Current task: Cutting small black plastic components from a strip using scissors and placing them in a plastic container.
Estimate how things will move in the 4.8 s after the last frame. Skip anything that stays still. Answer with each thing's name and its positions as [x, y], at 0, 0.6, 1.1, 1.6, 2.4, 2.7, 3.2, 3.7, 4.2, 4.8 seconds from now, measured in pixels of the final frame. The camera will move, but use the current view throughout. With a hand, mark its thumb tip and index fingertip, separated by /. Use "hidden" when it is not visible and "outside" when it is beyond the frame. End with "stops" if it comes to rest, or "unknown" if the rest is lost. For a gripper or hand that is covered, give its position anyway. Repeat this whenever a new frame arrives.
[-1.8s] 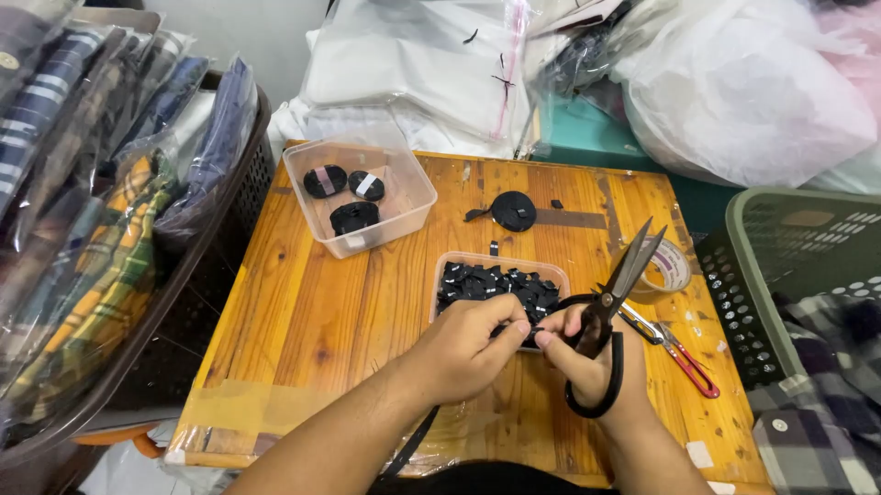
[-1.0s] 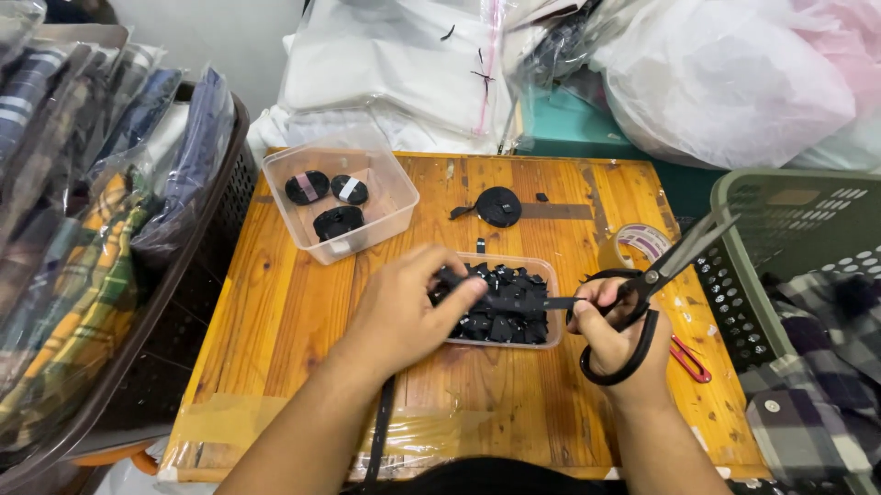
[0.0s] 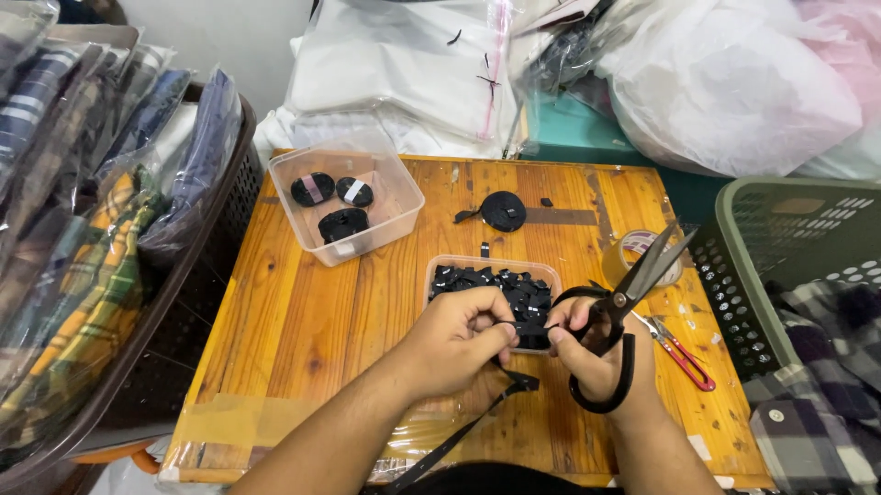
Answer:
large black-handled scissors: [617, 302] [613, 302] [567, 356] [529, 361] [527, 362] [526, 360] [525, 361] [568, 342] [597, 298] [625, 285]
long black strip: [518, 381] [488, 385] [472, 381] [475, 383] [473, 399] [473, 397] [473, 397] [473, 398] [473, 411] [459, 412]
left hand: [512, 332]/[512, 340] [520, 328]/[525, 345] [479, 288]/[493, 295] [496, 300]/[499, 323] [498, 307]/[493, 335] [499, 307]/[494, 335] [497, 308]/[494, 333] [500, 311]/[506, 332] [507, 321]/[503, 347] [504, 317]/[501, 336]
right hand: [557, 330]/[576, 330] [553, 330]/[571, 326] [570, 424]/[544, 379] [536, 417]/[527, 393] [529, 408]/[525, 391] [530, 406]/[526, 392] [528, 402]/[527, 397] [543, 398]/[550, 371] [529, 332]/[558, 334] [560, 322]/[576, 318]

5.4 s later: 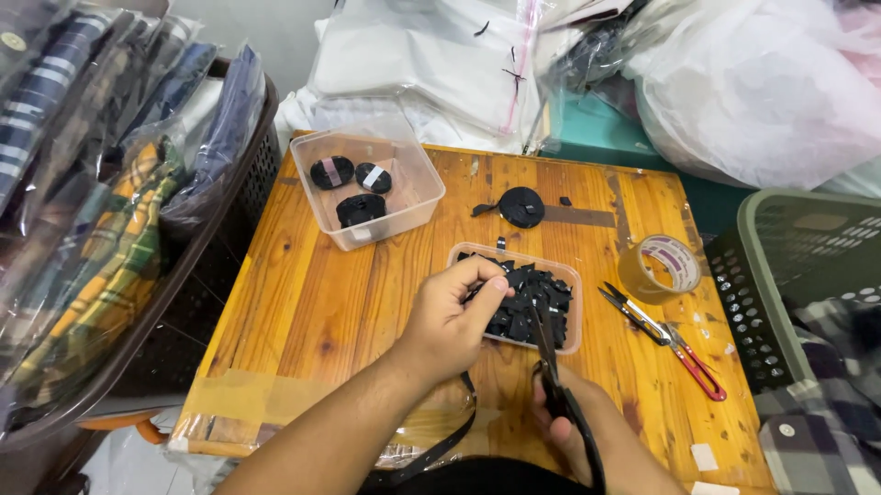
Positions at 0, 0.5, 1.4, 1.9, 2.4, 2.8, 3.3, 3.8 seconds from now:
large black-handled scissors: [549, 371] [541, 361] [538, 361] [544, 361] [623, 301] [649, 290] [608, 332] [554, 379]
long black strip: [469, 391] [472, 402] [471, 399] [469, 395] [472, 408] [475, 413] [463, 389] [477, 392]
left hand: [498, 282]/[509, 297] [520, 300]/[517, 322] [515, 298]/[514, 320] [512, 297]/[514, 316] [534, 321]/[529, 339] [531, 321]/[523, 342] [516, 293]/[521, 307] [519, 295]/[524, 310]
right hand: [567, 423]/[542, 415] [547, 408]/[535, 393] [547, 405]/[534, 401] [551, 407]/[536, 397] [550, 330]/[580, 331] [574, 319]/[600, 317] [617, 391]/[570, 369] [559, 426]/[544, 410]

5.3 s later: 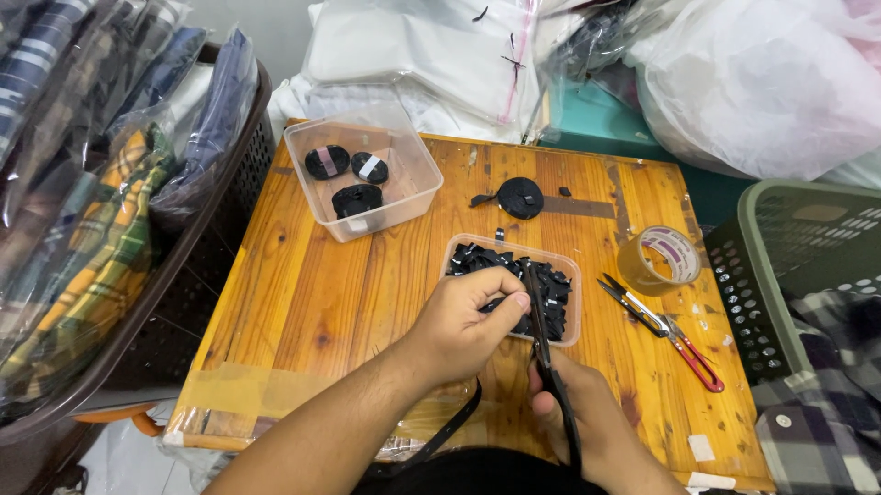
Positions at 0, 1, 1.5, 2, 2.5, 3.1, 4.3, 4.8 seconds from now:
large black-handled scissors: [544, 357] [621, 312] [638, 308] [624, 301] [598, 289] [597, 291] [587, 347] [548, 353]
long black strip: [476, 392] [451, 430] [442, 444] [446, 398] [457, 394] [455, 398] [449, 382] [457, 392]
left hand: [524, 296]/[522, 317] [530, 380]/[501, 383] [511, 376]/[510, 381] [533, 308]/[535, 286] [514, 317]/[540, 298] [524, 322]/[546, 306] [505, 276]/[516, 291] [523, 298]/[528, 315]
right hand: [545, 396]/[543, 402] [567, 341]/[598, 339] [579, 328]/[605, 332] [567, 327]/[593, 321] [529, 323]/[560, 313] [530, 329]/[562, 315] [605, 387]/[566, 374] [550, 398]/[537, 383]

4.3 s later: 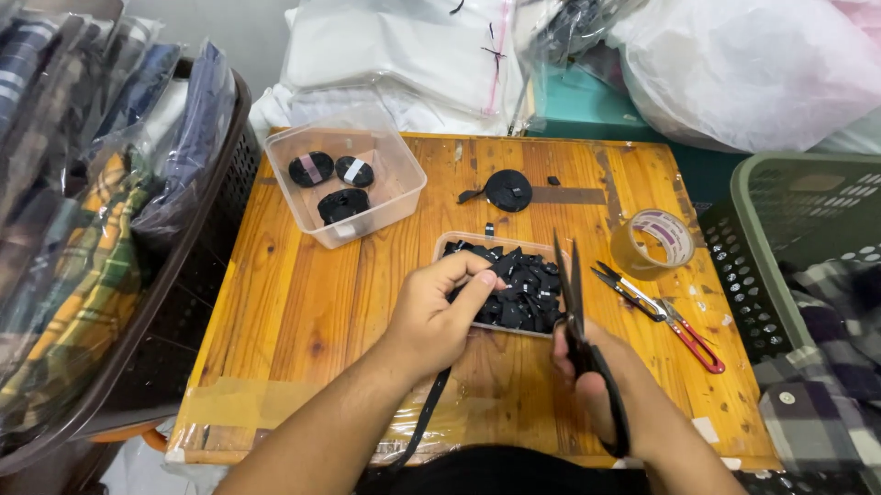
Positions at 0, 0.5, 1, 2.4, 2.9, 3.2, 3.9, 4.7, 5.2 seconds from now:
large black-handled scissors: [577, 340] [539, 348] [534, 352] [526, 351] [605, 288] [594, 281] [614, 267] [563, 360] [522, 351]
long black strip: [439, 385] [448, 394] [445, 404] [443, 401] [448, 397] [444, 401] [434, 399] [416, 392] [423, 395]
left hand: [489, 274]/[502, 288] [509, 295]/[515, 312] [511, 304]/[510, 327] [503, 296]/[507, 319] [515, 311]/[514, 327] [517, 321]/[516, 337] [513, 318]/[519, 333] [479, 275]/[488, 289] [490, 290]/[487, 313]
right hand: [593, 381]/[559, 367] [541, 394]/[532, 379] [538, 398]/[533, 384] [522, 388]/[536, 394] [542, 322]/[567, 326] [536, 315]/[561, 319] [556, 310]/[575, 300] [581, 408]/[539, 379] [535, 400]/[523, 384]

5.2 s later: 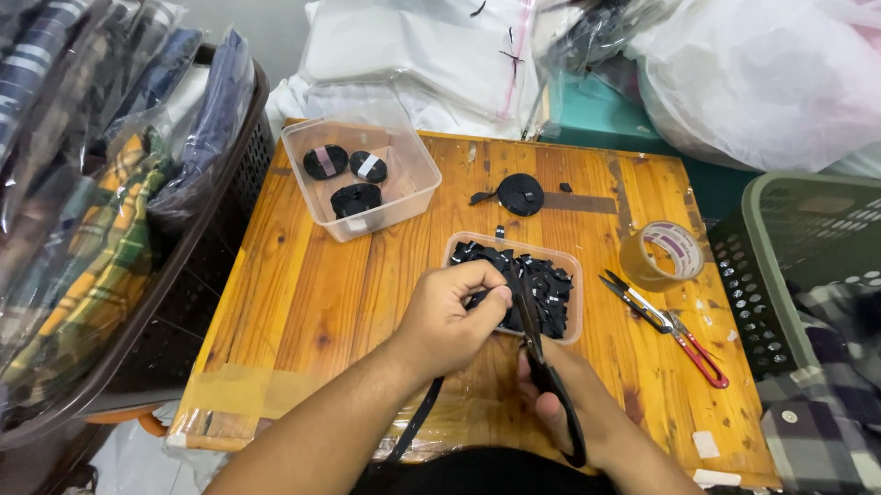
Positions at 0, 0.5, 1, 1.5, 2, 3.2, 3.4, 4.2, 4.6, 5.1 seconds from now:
large black-handled scissors: [535, 352] [529, 350] [530, 351] [526, 349] [569, 340] [670, 269] [659, 269] [638, 287] [556, 353] [539, 352]
long black strip: [434, 391] [436, 391] [436, 394] [438, 393] [439, 386] [496, 284] [497, 312] [429, 389] [432, 387] [429, 396]
left hand: [506, 290]/[502, 313] [508, 294]/[502, 318] [507, 295]/[502, 318] [504, 290]/[501, 313] [514, 299]/[516, 317] [513, 286]/[491, 285] [534, 327]/[530, 289] [517, 289]/[525, 302] [497, 270]/[507, 283] [517, 290]/[518, 311]
right hand: [549, 401]/[532, 386] [539, 399]/[525, 384] [541, 396]/[528, 387] [534, 392]/[525, 390] [521, 369]/[545, 360] [591, 292]/[619, 296] [579, 301]/[611, 303] [631, 352]/[585, 307] [558, 399]/[544, 384] [538, 396]/[527, 378]

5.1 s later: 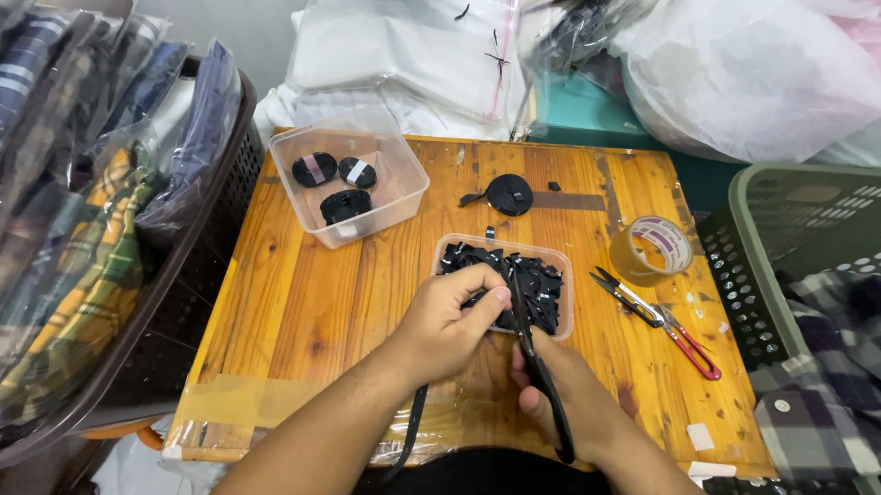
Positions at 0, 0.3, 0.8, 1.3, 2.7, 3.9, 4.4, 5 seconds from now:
large black-handled scissors: [529, 351] [527, 349] [524, 347] [523, 346] [549, 339] [621, 276] [528, 354] [519, 349]
left hand: [504, 290]/[505, 311] [505, 292]/[503, 314] [504, 291]/[503, 315] [502, 291]/[498, 314] [502, 291]/[509, 310] [507, 300]/[508, 319] [477, 276]/[487, 288] [497, 295]/[496, 318]
right hand: [527, 395]/[519, 377] [530, 390]/[520, 378] [531, 386]/[518, 380] [530, 386]/[519, 380] [541, 373]/[532, 363] [594, 318]/[578, 308] [541, 403]/[518, 382] [529, 408]/[509, 380]

